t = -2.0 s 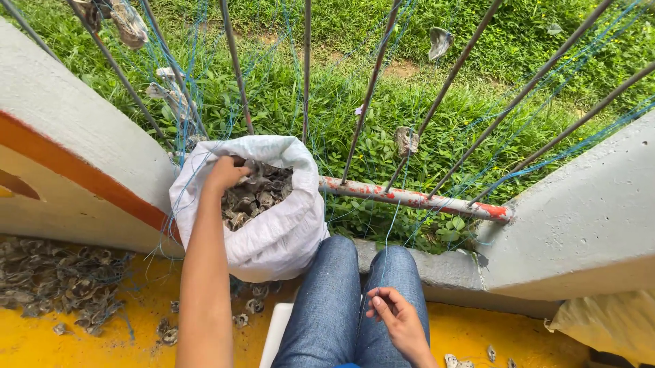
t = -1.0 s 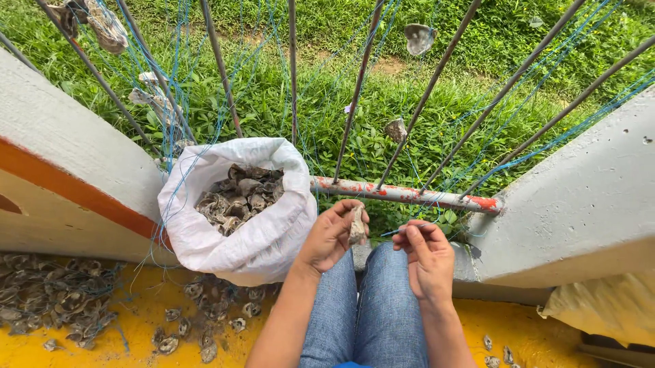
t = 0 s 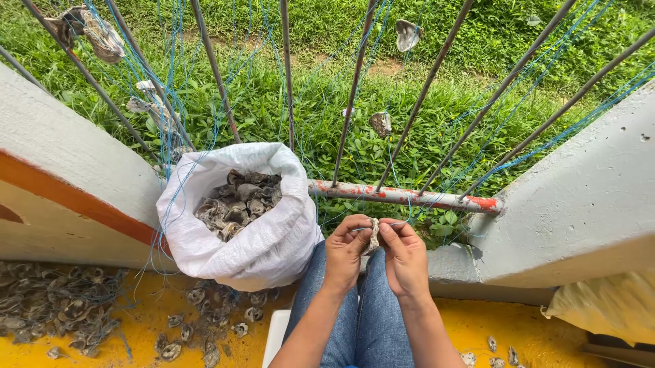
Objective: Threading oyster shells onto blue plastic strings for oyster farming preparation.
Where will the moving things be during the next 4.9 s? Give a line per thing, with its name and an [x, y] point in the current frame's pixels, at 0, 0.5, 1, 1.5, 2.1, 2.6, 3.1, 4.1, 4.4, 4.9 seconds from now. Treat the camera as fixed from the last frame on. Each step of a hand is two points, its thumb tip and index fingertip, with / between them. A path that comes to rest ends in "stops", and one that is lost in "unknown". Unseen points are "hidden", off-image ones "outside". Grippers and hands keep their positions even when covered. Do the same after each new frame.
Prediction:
small oyster shell: [374, 234] [371, 238] [375, 223] [369, 213] [367, 221] [371, 228] [371, 228] [378, 219] [376, 220] [375, 235]
blue string with threaded shells: [407, 210] [382, 214] [378, 236] [391, 245] [392, 237] [390, 205] [387, 207] [378, 242] [375, 246] [366, 258]
left hand: [368, 232]/[368, 223] [374, 237]/[370, 230] [372, 224]/[372, 208] [367, 219]/[375, 207] [368, 217]/[371, 211] [374, 222]/[377, 215] [373, 222]/[375, 213] [377, 220]/[378, 210] [376, 218]/[378, 209] [381, 232]/[381, 221]
right hand: [387, 228]/[384, 222] [377, 246]/[376, 227] [398, 262]/[394, 258] [422, 268]/[416, 262] [406, 240]/[407, 237] [385, 197]/[378, 195] [385, 210]/[386, 202] [382, 272]/[377, 257] [377, 278]/[373, 264] [375, 284]/[369, 270]

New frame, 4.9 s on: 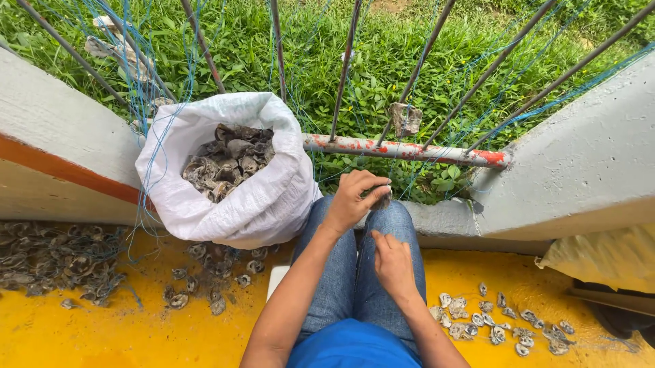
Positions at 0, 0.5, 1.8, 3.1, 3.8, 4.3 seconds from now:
small oyster shell: [381, 199] [381, 188] [381, 156] stops
oval oyster shell: hidden hidden [219, 144] [360, 210] [363, 212] [376, 207]
blue string with threaded shells: [370, 221] [371, 223] [395, 195] [386, 184] [398, 175] [402, 177]
left hand: [387, 195]/[388, 183] [382, 178]/[381, 175] [225, 151]/[225, 144] [347, 185]/[365, 191] [348, 187]/[367, 195] [372, 202]/[368, 188]
right hand: [379, 247]/[373, 233] [378, 251]/[371, 236] [392, 225]/[388, 217] [396, 187]/[395, 182] [399, 195]/[395, 193] [403, 194]/[398, 193]

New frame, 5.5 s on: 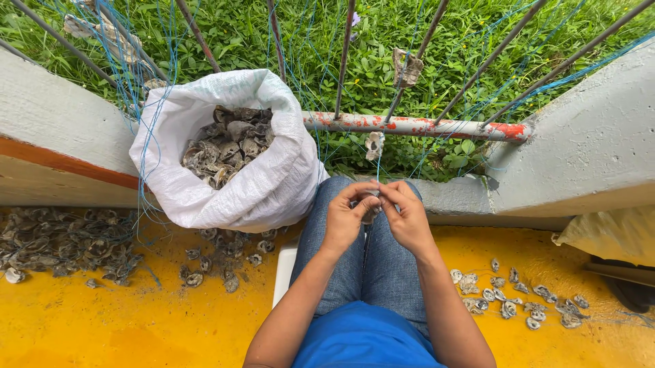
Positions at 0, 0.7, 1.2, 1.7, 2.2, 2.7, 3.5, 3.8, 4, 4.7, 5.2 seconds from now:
oval oyster shell: [369, 210] [372, 218] [370, 211] [369, 218] [371, 223] [371, 225] [383, 216] [371, 206] [369, 212] [366, 207] [366, 213]
blue string with threaded shells: [378, 176] [367, 182] [362, 182] [373, 185] [370, 184] [370, 184] [368, 184] [380, 188] [375, 188] [371, 189] [371, 193]
left hand: [376, 200]/[373, 190] [374, 203]/[373, 200] [372, 200]/[370, 198] [372, 203]/[372, 204] [371, 201]/[373, 206] [372, 201]/[371, 207] [373, 203]/[368, 200] [371, 204]/[366, 198] [368, 199]/[364, 198] [362, 200]/[364, 194] [370, 206]/[367, 196]
right hand: [380, 201]/[372, 185] [380, 200]/[380, 197] [379, 208]/[381, 201] [381, 207]/[381, 198] [382, 215]/[375, 209] [384, 218]/[377, 211] [387, 203]/[389, 199] [378, 195]/[379, 190] [375, 195]/[377, 190] [374, 196]/[374, 193] [375, 200]/[376, 196]

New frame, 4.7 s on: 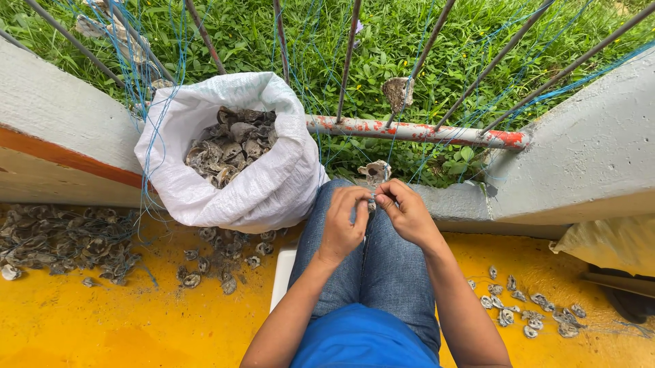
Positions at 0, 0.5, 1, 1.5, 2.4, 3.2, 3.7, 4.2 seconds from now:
oval oyster shell: [370, 206] [370, 213] [371, 217] [375, 208] [359, 216] [415, 142] stops
blue string with threaded shells: [375, 190] [375, 193] [381, 198] [386, 193] [374, 203] outside outside outside
left hand: [366, 200]/[368, 194] [374, 206]/[371, 196] [363, 203]/[363, 199] [375, 207]/[379, 197] [371, 216]/[369, 215] outside outside outside
right hand: [377, 197]/[378, 194] [379, 200]/[379, 198] [388, 199]/[392, 190] [385, 198]/[389, 194] [380, 199]/[386, 197] outside outside outside

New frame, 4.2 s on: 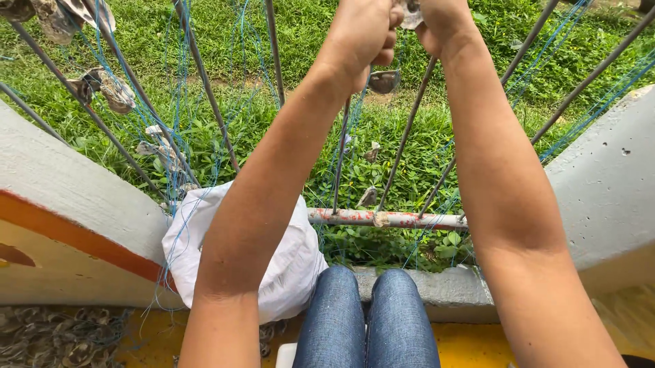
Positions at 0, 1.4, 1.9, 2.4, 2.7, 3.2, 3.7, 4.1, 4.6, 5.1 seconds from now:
blue string with threaded shells: [380, 118] [373, 131] stops
bunch of blue strings: [360, 97] [373, 143] [371, 146] [344, 140] stops
single blue string: hidden hidden hidden [492, 65] [432, 71] [405, 95] [429, 193] [371, 363] outside [451, 297]
left hand: outside/[396, 13] [326, 321]/[331, 318] [325, 321]/[333, 323] [364, 179]/[343, 125] [435, 10]/[450, 19] [402, 236]/[413, 240] [265, 359]/outside [238, 227]/[241, 221] [240, 226]/[242, 217] [268, 257]/[275, 226]

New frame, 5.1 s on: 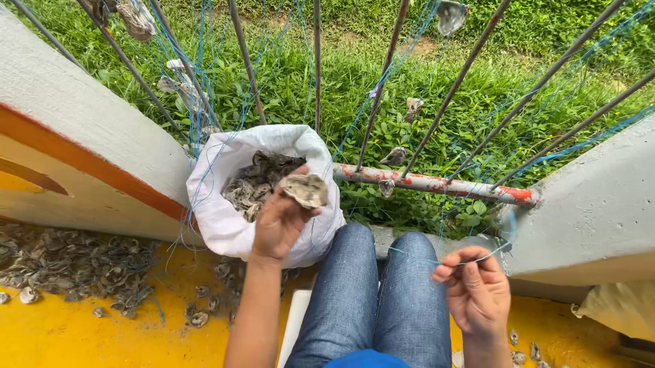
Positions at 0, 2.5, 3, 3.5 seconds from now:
large pale oyster shell: [304, 190] outside outside outside
single blue string: [476, 260] [604, 83] [617, 159] outside
left hand: [293, 199]/[302, 170] outside outside outside

